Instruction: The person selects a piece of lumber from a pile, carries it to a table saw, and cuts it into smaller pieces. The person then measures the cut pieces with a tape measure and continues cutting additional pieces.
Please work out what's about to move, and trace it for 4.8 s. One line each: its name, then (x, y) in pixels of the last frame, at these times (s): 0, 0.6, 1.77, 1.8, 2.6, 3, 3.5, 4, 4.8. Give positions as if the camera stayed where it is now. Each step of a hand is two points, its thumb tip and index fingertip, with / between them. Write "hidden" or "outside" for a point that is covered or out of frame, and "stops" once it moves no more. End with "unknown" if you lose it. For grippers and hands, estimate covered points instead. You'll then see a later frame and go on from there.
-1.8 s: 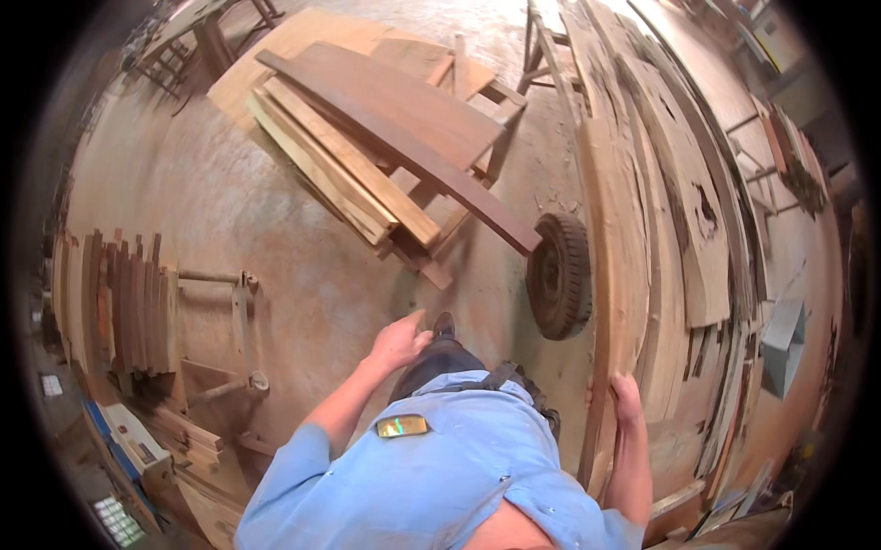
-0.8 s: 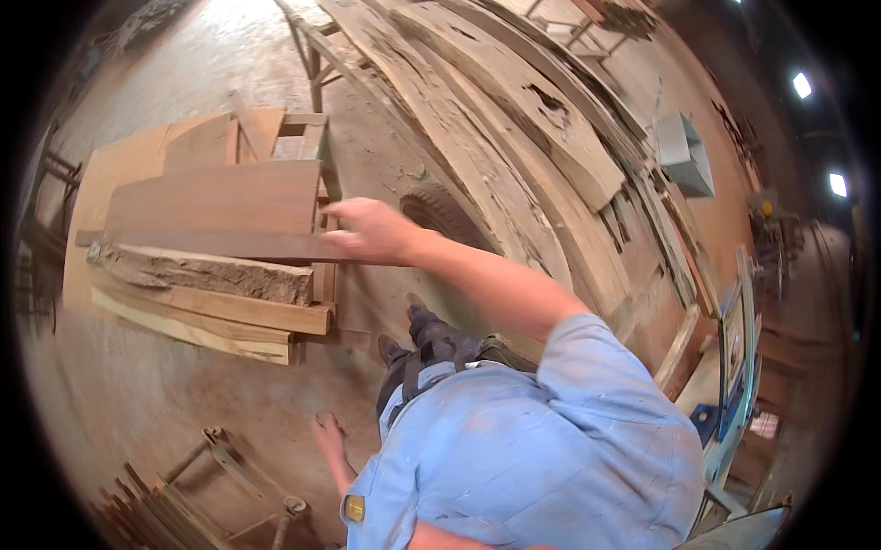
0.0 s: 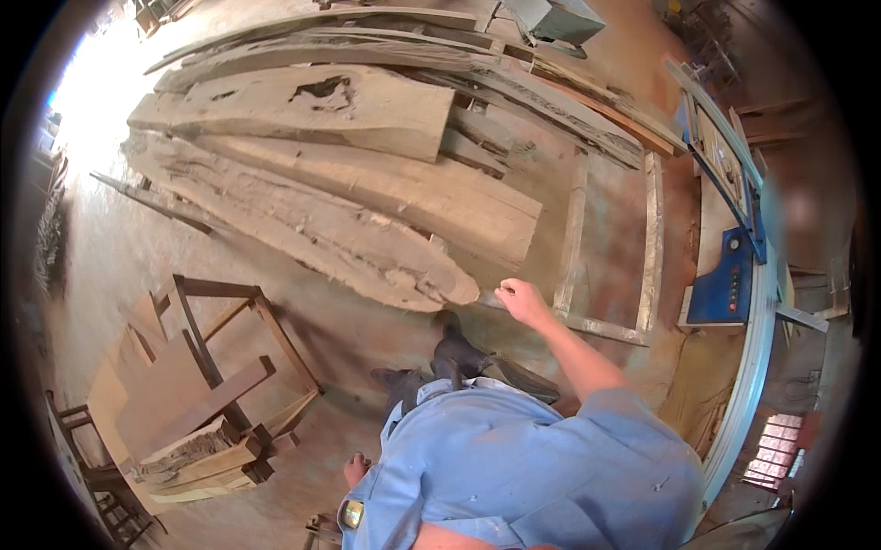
left hand: (358, 453)/(361, 457) (334, 313)/(332, 308) (591, 290)/(583, 278) (596, 291)/(588, 278) (653, 312)/(636, 295) (647, 309)/(636, 297) (651, 313)/(639, 306) (653, 290)/(645, 296) (641, 218)/(627, 222)
right hand: (496, 293)/(503, 291) (563, 286)/(564, 290) (670, 324)/(666, 323) (673, 325)/(669, 324) (690, 321)/(686, 321) (696, 251)/(692, 249) (695, 203)/(690, 201) (688, 132)/(682, 130) (653, 99)/(647, 99)

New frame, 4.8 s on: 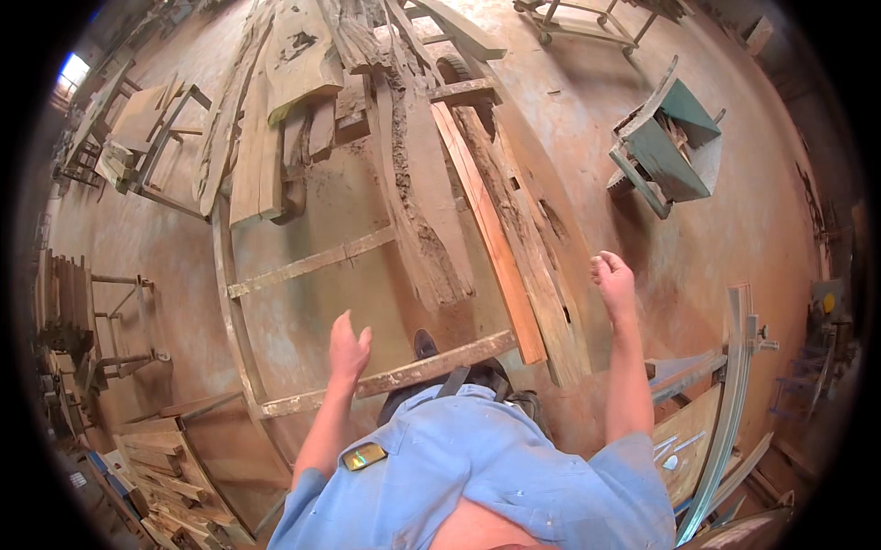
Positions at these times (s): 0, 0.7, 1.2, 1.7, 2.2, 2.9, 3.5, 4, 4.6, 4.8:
cracked weathered plank with a knot hollow: (354, 30) (354, 30) (354, 30) (354, 30) (360, 34) (353, 32) (329, 69) (326, 131) (301, 178) (319, 174)
long gray plank with a rough bark strip: (413, 165) (410, 161) (414, 170) (449, 175) stops
left hand: (367, 331)/(347, 311) (428, 278)/(420, 281) (439, 280)/(432, 279) (378, 372)/(369, 367) (377, 380)/(370, 377) (376, 376)/(369, 371) (378, 382)/(369, 376) (377, 371)/(367, 357) (298, 271)/(321, 263) (333, 285)/(338, 273)
right hand: (596, 259)/(594, 256) (447, 262)/(453, 265) (451, 261)/(459, 270) (402, 157)/(422, 148) (390, 51)/(388, 67) (386, 53)/(376, 55) (354, 119)/(344, 123) (376, 219)/(363, 224) (373, 288)/(353, 289) (383, 297)/(358, 308)

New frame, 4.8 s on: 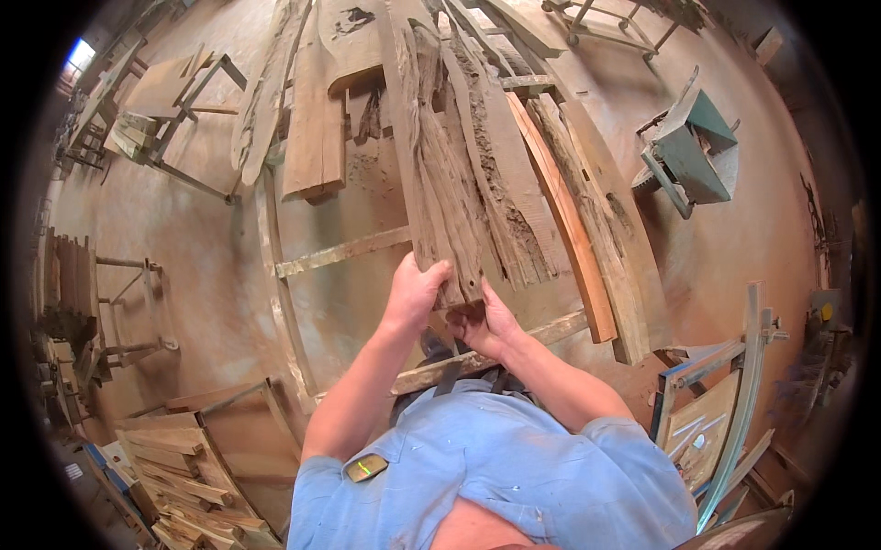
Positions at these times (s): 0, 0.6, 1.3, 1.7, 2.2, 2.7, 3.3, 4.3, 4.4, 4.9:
cracked weathered plank with a knot hollow: (429, 144) (448, 140) (439, 269) (493, 313) (518, 319) (504, 301) (528, 334) (568, 348) (565, 345) (569, 325)
left hand: (450, 261)/(448, 250) (454, 261)/(453, 252) (433, 400)/(434, 370) (478, 428)/(480, 396) (503, 424)/(511, 391) (511, 411)/(507, 388) (545, 424)/(531, 395) (592, 426)/(562, 377) (590, 426)/(562, 379) (609, 417)/(594, 368)
right hand: (484, 277)/(454, 288) (485, 229)/(458, 251) (473, 369)/(460, 371) (506, 409)/(518, 384) (526, 406)/(545, 383) (529, 388)/(528, 373) (545, 381)/(524, 382) unknown

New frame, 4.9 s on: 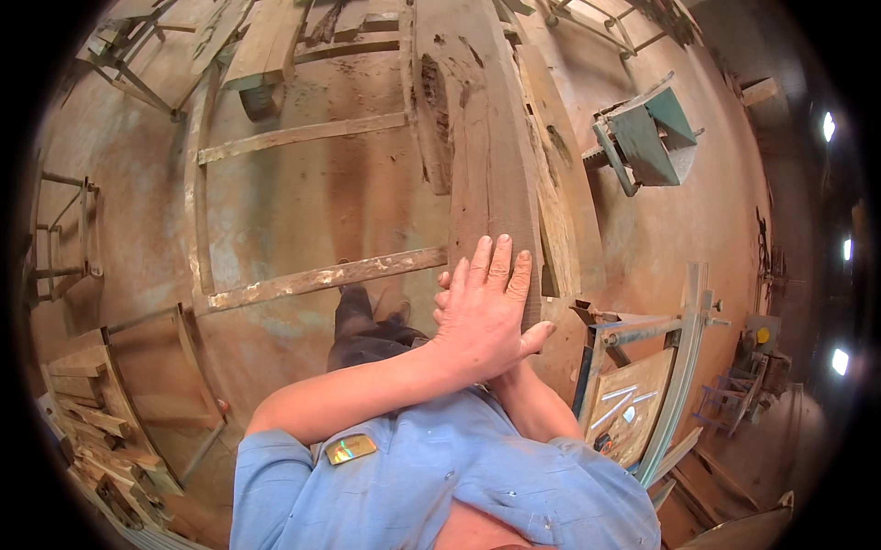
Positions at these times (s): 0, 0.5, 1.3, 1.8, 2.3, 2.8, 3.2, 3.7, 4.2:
cracked weathered plank with a knot hollow: (485, 137) (496, 139) (483, 155) (455, 143) (430, 156) (432, 156) (474, 168) (494, 194) (564, 273)
left hand: (541, 327)/(520, 253) (549, 324)/(528, 250) (500, 311)/(473, 242) (465, 300)/(443, 229) (429, 277)/(422, 248) (438, 285)/(438, 266) (453, 253)/(445, 243) (438, 70)/(445, 92) (459, 113)/(471, 118)

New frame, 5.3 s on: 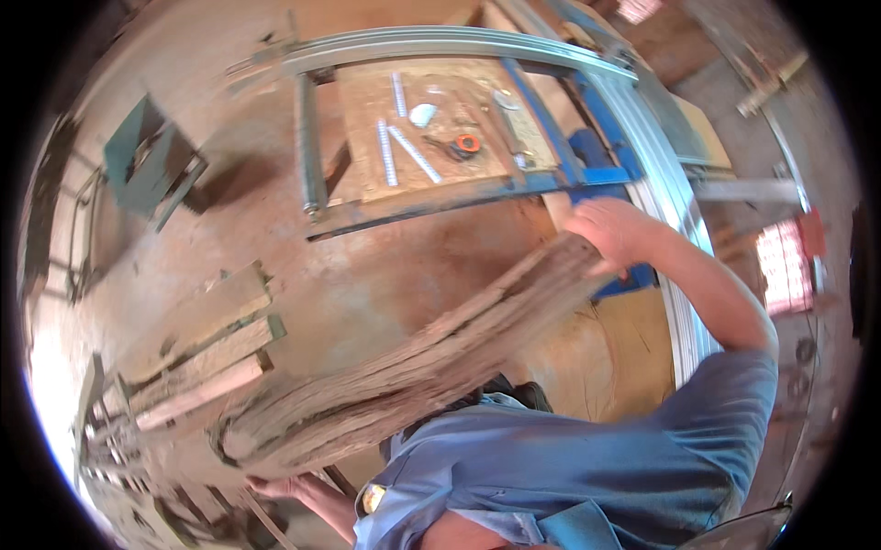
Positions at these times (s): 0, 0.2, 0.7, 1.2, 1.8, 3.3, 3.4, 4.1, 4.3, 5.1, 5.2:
cracked weathered plank with a knot hollow: (379, 385) (395, 373) (556, 233) (571, 149) (606, 97) (555, 98) (557, 97) (581, 78) (574, 78) stops
left hand: (244, 475)/(239, 457) (260, 461)/(252, 428) (435, 282)/(422, 261) (506, 137)/(494, 134) (518, 72)/(506, 77) (413, 80)/(404, 82) (422, 80)/(410, 79) (494, 61)/(485, 69) (484, 68)/(476, 77) (569, 88)/(562, 114) (561, 85)/(559, 110)
right hand: (593, 274)/(573, 230) (619, 262)/(606, 223) (695, 231)/(691, 204) (710, 208)/(705, 183) (675, 126)/(668, 116) (590, 86)/(576, 89) (590, 86)/(577, 89) (612, 82)/(599, 87) (612, 92)/(602, 99) (598, 162)/(605, 175) (599, 163)/(606, 176)

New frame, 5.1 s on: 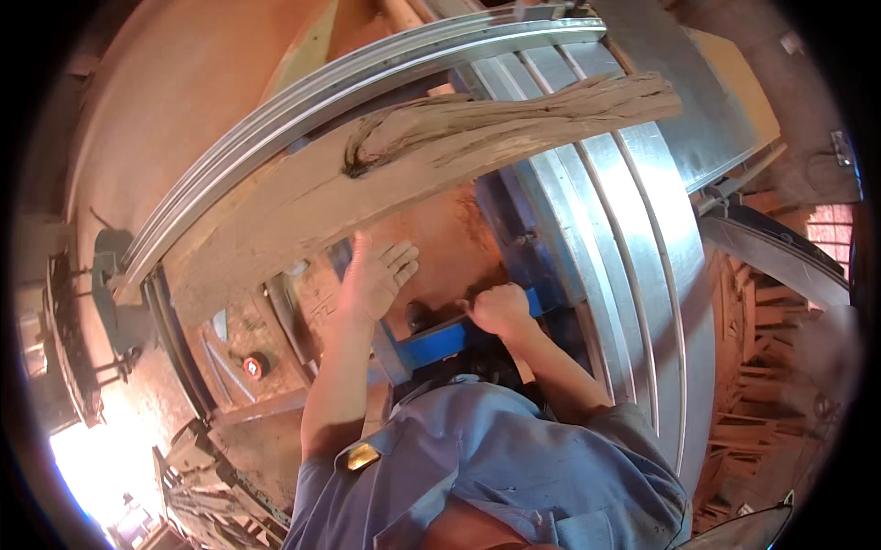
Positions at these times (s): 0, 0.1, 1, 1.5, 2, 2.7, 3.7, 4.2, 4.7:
cracked weathered plank with a knot hollow: (399, 151) (402, 153) (401, 130) (423, 110) (428, 100) (416, 106) (426, 116) (362, 111) (362, 111)
saw's sliding table with blue frame and aluminum fence: (482, 206) (482, 201) (491, 177) (510, 181) (512, 191) (497, 190) (500, 188) (505, 210) (502, 221)
left hand: (359, 230)/(390, 241) (353, 220)/(392, 227) (346, 158)/(354, 154) (359, 142)/(372, 137) (372, 138)/(382, 133) (368, 139)/(372, 134) (382, 141)/(394, 136) (464, 335)/(452, 302) (450, 357)/(441, 324)
right hand: (464, 304)/(487, 310) (465, 305)/(488, 313) (456, 308)/(473, 310) (463, 307)/(479, 316) (472, 306)/(486, 313) (471, 305)/(485, 312) (462, 305)/(484, 313) (491, 344)/(496, 341) (505, 334)/(523, 315)

